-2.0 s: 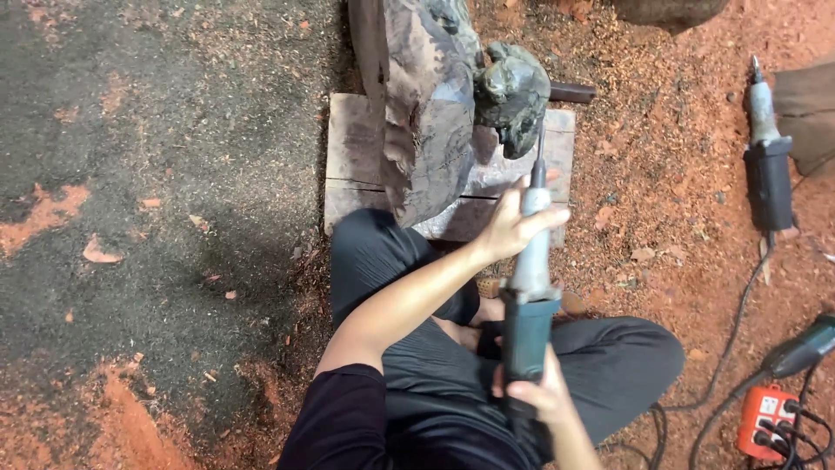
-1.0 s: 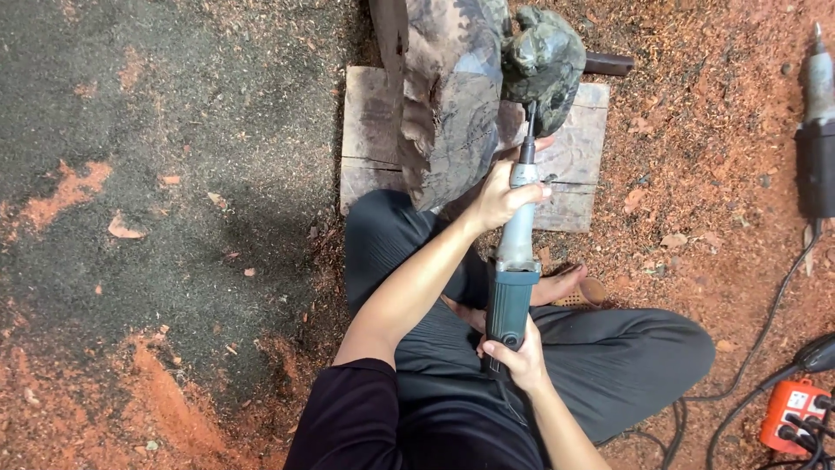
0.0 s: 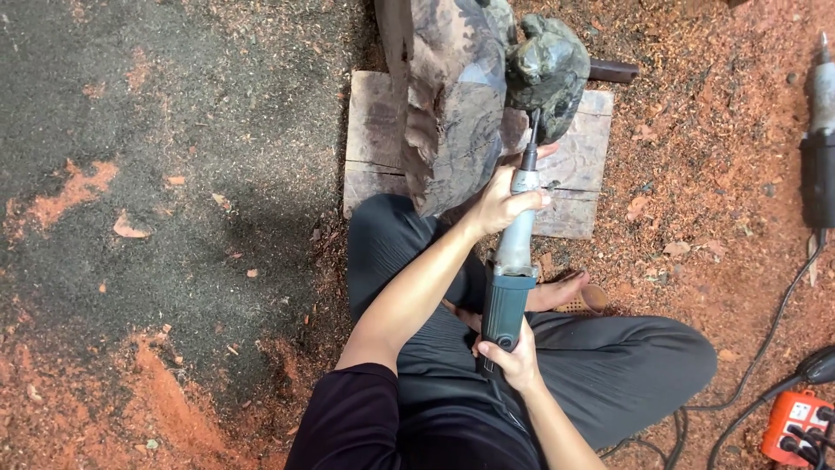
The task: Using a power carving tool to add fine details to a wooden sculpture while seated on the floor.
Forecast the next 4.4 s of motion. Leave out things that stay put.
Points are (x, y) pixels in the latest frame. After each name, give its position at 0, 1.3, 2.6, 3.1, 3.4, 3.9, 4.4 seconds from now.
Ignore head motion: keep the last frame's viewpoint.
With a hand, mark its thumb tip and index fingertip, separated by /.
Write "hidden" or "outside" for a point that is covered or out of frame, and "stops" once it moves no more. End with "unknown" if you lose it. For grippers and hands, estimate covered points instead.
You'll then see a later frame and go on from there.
teal and silver power carving tool: (513, 265) (495, 259) (511, 261) (507, 262) (507, 259) (541, 263) (559, 243)
left hand: (542, 201)/(555, 145) (539, 193)/(562, 140) (566, 194)/(555, 168) (556, 197)/(556, 169) (554, 189)/(556, 168) (551, 198)/(558, 170) (571, 178)/(570, 149)
right hand: (483, 346)/(491, 313) (449, 345)/(453, 317) (476, 336)/(469, 305) (482, 341)/(470, 309) (483, 340)/(469, 308) (533, 358)/(543, 315) (555, 332)/(579, 287)

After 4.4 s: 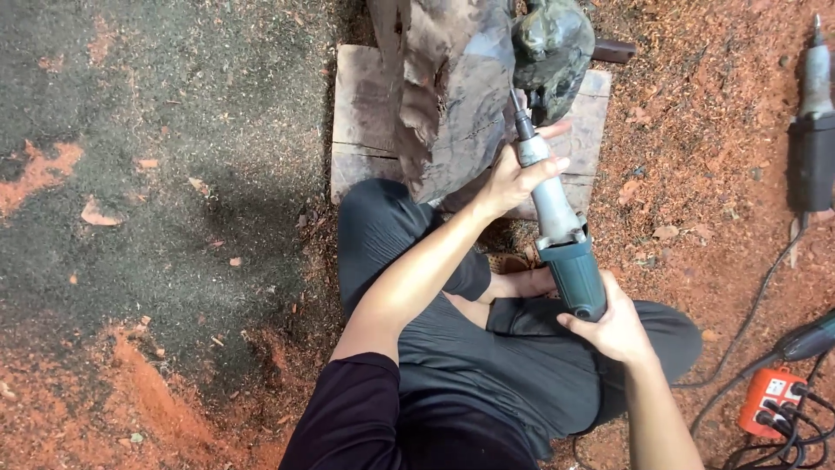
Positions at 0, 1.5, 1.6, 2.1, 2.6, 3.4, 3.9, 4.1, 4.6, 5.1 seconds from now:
teal and silver power carving tool: (560, 232) (548, 215) (547, 213) (538, 231) (536, 232) (555, 231) (555, 220) stops
left hand: (573, 165)/(573, 132) (540, 150)/(546, 147) (540, 149)/(551, 145) (547, 159)/(553, 154) (551, 157)/(578, 140) (547, 164)/(561, 134) (545, 156)/(564, 137) (546, 155)/(565, 136) (552, 156)/(566, 134) (544, 154)/(559, 133)
right hand: (555, 322)/(580, 276) (562, 314)/(575, 256) (560, 316)/(576, 255) (527, 331)/(563, 271) (519, 334)/(558, 274) (568, 325)/(598, 245) (569, 316)/(595, 237) (568, 314)/(594, 237) (566, 303)/(592, 225) (560, 301)/(585, 224)

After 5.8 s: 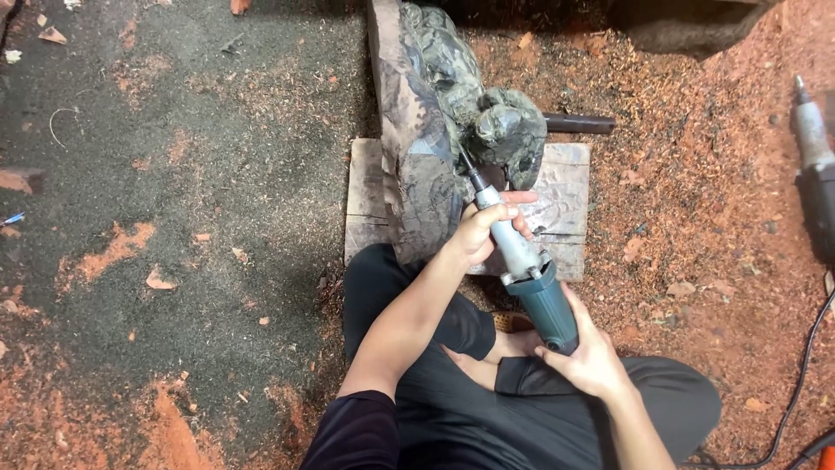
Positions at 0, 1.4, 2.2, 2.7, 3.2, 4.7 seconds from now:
teal and silver power carving tool: (524, 268) (520, 269) (550, 339) (578, 379) (767, 310) (754, 159)
left hand: (512, 213)/(532, 197) (511, 219)/(532, 198) (567, 263)/(579, 255) (621, 306)/(622, 298) (535, 338)/(550, 328) (535, 339)/(542, 326)
right hand: (545, 358)/(565, 284) (538, 360)/(564, 288) (572, 387)/(561, 360) (585, 391)/(557, 372) (720, 358)/(755, 320) (724, 189)/(749, 193)

